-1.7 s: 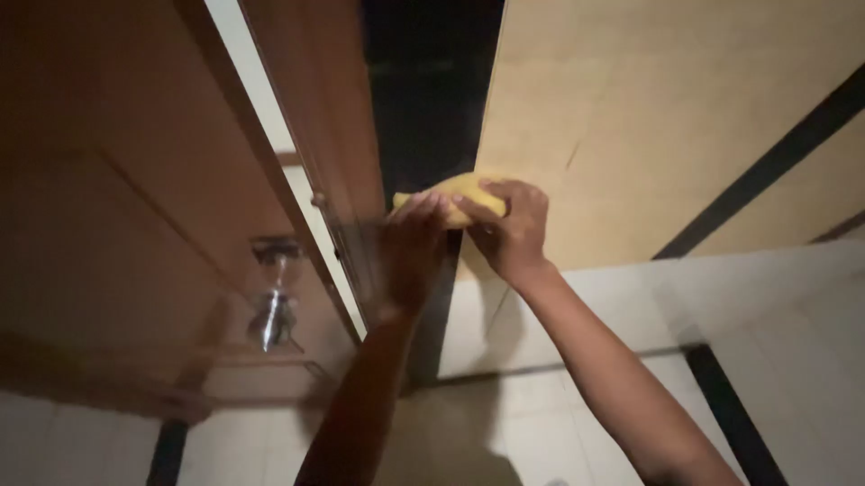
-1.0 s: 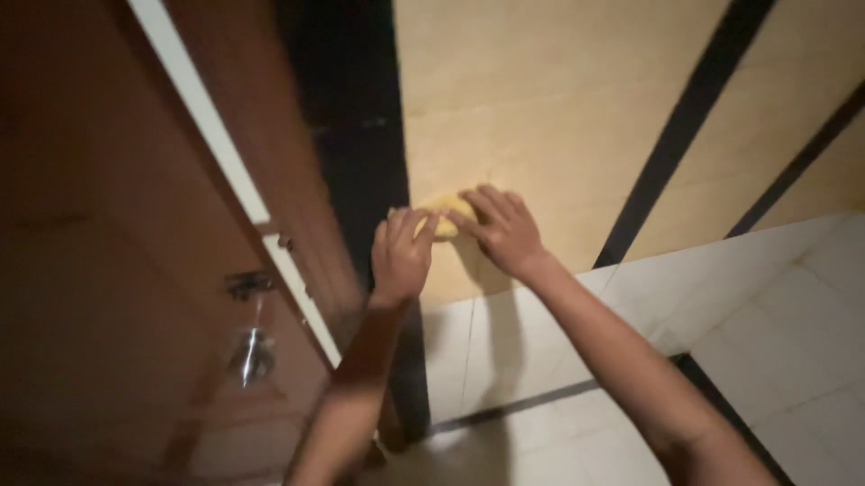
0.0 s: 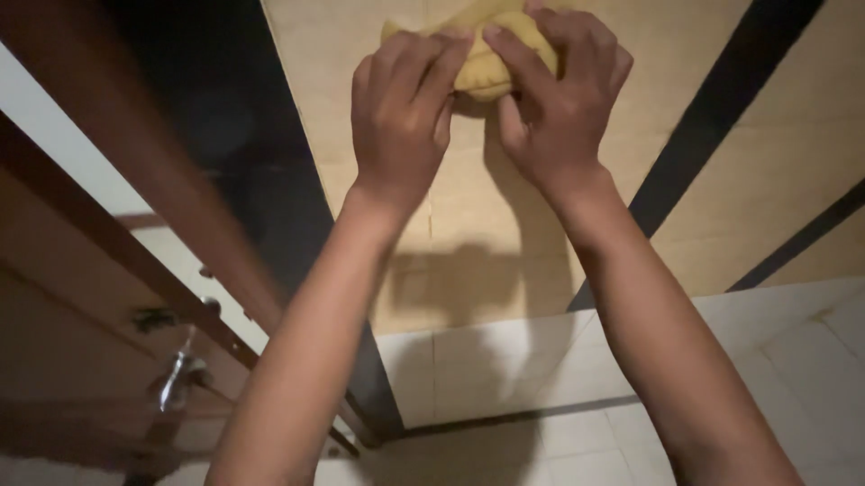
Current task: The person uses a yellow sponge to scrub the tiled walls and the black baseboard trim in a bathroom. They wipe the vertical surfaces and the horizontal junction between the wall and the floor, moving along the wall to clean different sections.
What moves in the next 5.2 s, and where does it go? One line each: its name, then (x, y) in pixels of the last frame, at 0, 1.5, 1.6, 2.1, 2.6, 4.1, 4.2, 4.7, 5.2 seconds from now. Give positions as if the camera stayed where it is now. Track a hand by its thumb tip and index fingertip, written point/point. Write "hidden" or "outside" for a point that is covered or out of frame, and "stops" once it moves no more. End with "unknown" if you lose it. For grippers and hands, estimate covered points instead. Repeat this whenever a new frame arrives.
yellow sponge: (480, 51) (366, 313) (358, 314) (264, 302) (220, 305) (250, 159) (274, 209) (373, 172) (463, 260)
left hand: (449, 81)/(463, 39) (323, 368)/(318, 340) (309, 371)/(304, 342) (239, 339)/(220, 301) (210, 331)/(194, 285) (254, 202)/(222, 153) (274, 249)/(249, 205) (333, 215)/(329, 152) (433, 287)/(435, 258)
right hand: (525, 92)/(494, 41) (397, 320)/(371, 310) (387, 323)/(364, 312) (298, 308)/(275, 301) (235, 317)/(197, 300) (289, 197)/(198, 156) (310, 247)/(232, 213) (424, 191)/(378, 174) (494, 282)/(463, 258)

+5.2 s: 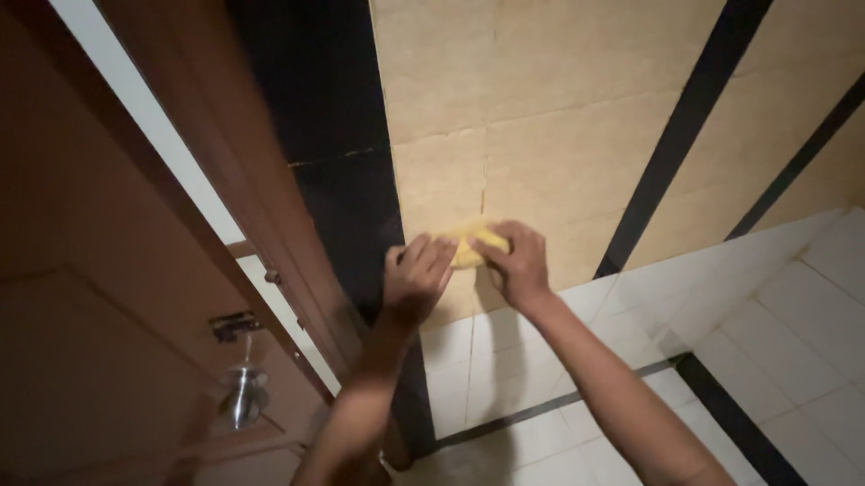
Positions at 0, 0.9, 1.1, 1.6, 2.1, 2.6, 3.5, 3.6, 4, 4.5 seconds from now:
yellow sponge: (469, 243) (440, 313) (411, 265) (413, 328) (413, 325) (426, 324) (433, 301) (432, 307) (406, 161) (405, 168)
left hand: (449, 265)/(452, 241) (413, 329)/(423, 309) (389, 286)/(389, 264) (387, 347)/(392, 330) (390, 348)/(396, 320) (406, 333)/(403, 322) (413, 312)/(419, 297) (416, 316)/(420, 301) (366, 189)/(384, 155) (368, 188)/(382, 158)
right hand: (489, 260)/(469, 241) (461, 318)/(438, 308) (438, 273)/(412, 262) (426, 340)/(403, 328) (435, 334)/(409, 323) (437, 333)/(419, 323) (454, 311)/(433, 295) (458, 314)/(433, 300) (434, 178)/(404, 155) (432, 179)/(408, 165)

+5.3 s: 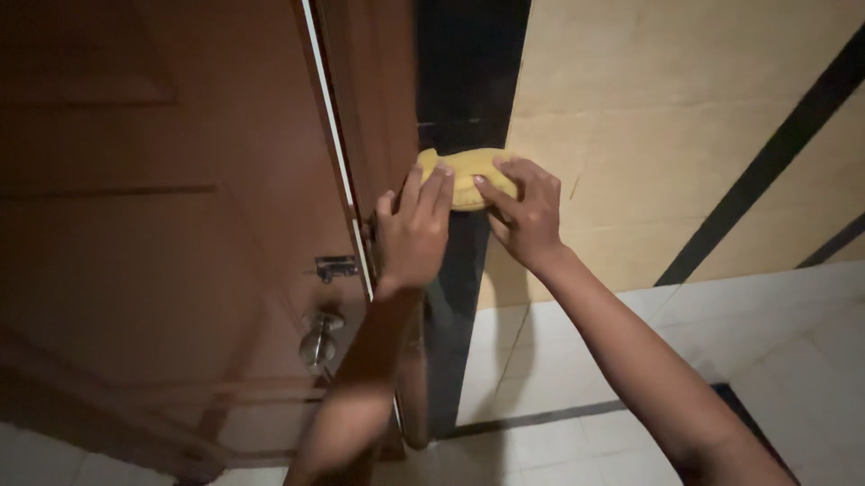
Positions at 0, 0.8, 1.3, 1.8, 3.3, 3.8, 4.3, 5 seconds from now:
yellow sponge: (468, 178) (421, 359) (384, 391) (330, 353) (370, 444) (376, 440) (388, 431) (418, 418)
left hand: (438, 205)/(447, 171) (392, 376)/(398, 363) (393, 423)/(362, 391) (351, 376)/(290, 355) (320, 451)/(311, 413) (317, 460)/(316, 415) (340, 458)/(347, 421) (343, 458)/(355, 416)
right hand: (492, 207)/(478, 180) (436, 382)/(424, 362) (397, 411)/(403, 405) (330, 393)/(339, 377) (406, 453)/(376, 444) (399, 445)/(397, 426) (422, 438)/(395, 431) (457, 421)/(426, 419)

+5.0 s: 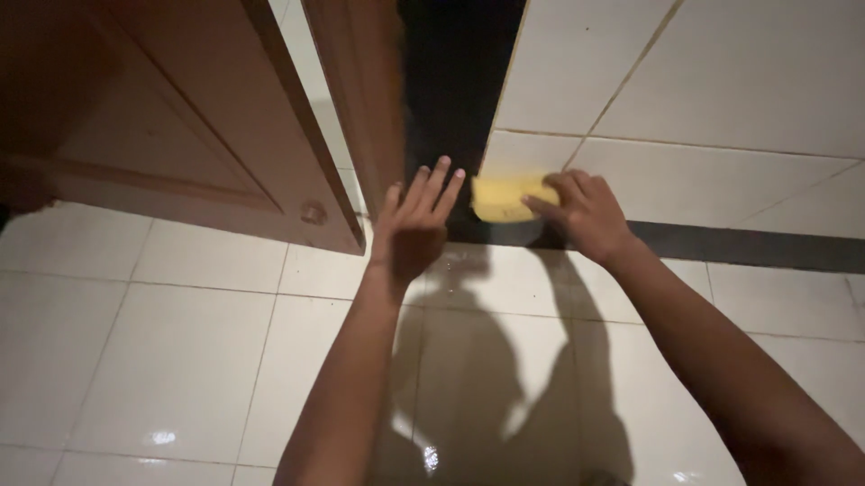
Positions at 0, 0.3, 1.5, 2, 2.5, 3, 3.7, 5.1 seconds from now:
yellow sponge: (514, 197) (528, 184) (570, 145) (546, 154) (509, 195) (486, 221) (489, 244) (536, 232)
left hand: (431, 210)/(455, 168) (435, 216)/(458, 176) (463, 235)/(489, 192) (472, 239)/(472, 191) (460, 239)/(471, 202) (434, 242)/(446, 198) (433, 230)/(439, 198) (449, 233)/(463, 199)
right hand: (557, 211)/(524, 199) (566, 202)/(541, 187) (595, 179)/(584, 158) (572, 175)/(559, 158) (545, 213)/(519, 199) (520, 252)/(500, 229) (517, 249)/(503, 240) (567, 248)/(551, 230)

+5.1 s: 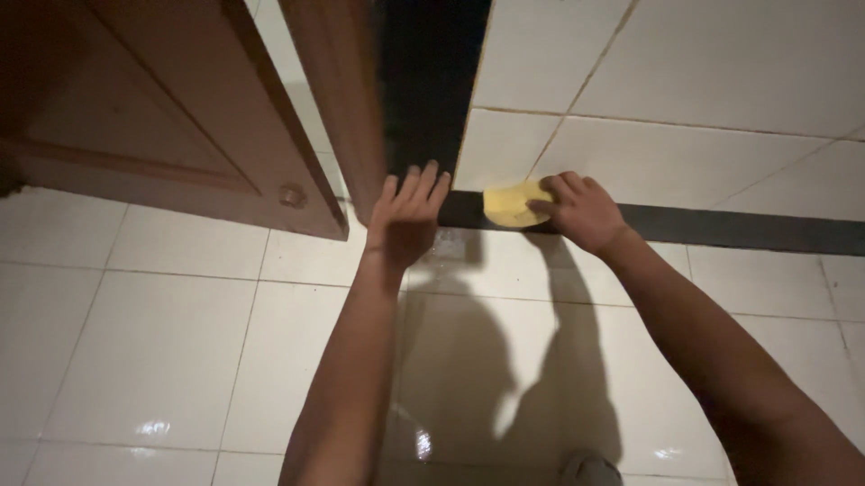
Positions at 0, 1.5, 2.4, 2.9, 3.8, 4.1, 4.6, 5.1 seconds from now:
yellow sponge: (518, 205) (559, 236) (656, 67) (658, 33) outside (514, 137) (532, 184) (570, 131)
left hand: (428, 207)/(442, 172) (545, 222)/(551, 205) (521, 143)/(520, 73) (554, 85)/(565, 18) (462, 111)/(459, 57) (446, 133)/(434, 80) (471, 160)/(484, 103) (488, 141)/(510, 82)
right hand: (549, 221)/(533, 203) (571, 263)/(565, 207) (661, 90)/(698, 51) (662, 70)/(683, 25) (595, 49)/outside (528, 145)/(507, 122) (547, 192)/(525, 174) (582, 152)/(578, 126)

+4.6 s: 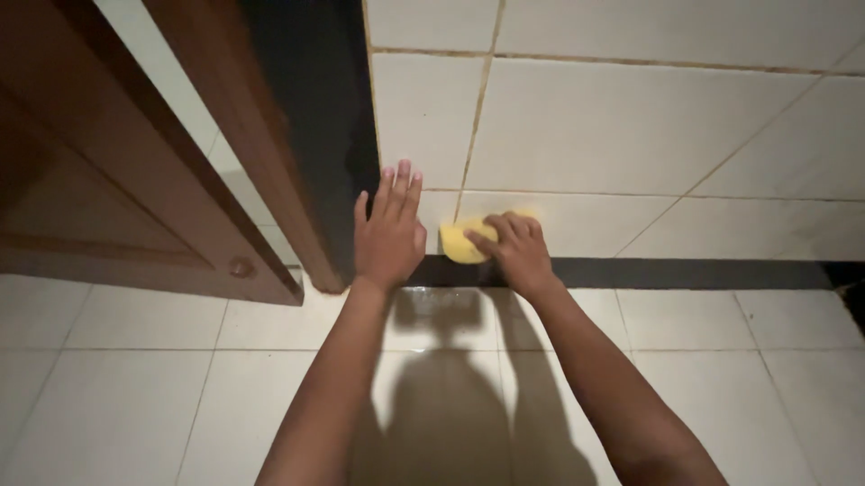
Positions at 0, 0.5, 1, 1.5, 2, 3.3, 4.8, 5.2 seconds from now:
yellow sponge: (476, 239) (499, 191) (495, 167) (470, 257) (493, 267) (520, 190) (546, 250) (541, 248)
left hand: (413, 222)/(417, 173) (427, 204)/(438, 154) (419, 217)/(424, 174) (399, 230)/(397, 190) (441, 229)/(442, 188) (459, 216)/(466, 194) (515, 262)/(543, 218) (509, 262)/(532, 225)
right hand: (491, 245)/(467, 230) (515, 208)/(504, 186) (504, 193)/(496, 163) (481, 267)/(459, 249) (502, 284)/(485, 258) (539, 206)/(526, 183) (560, 272)/(566, 220) (566, 256)/(557, 233)

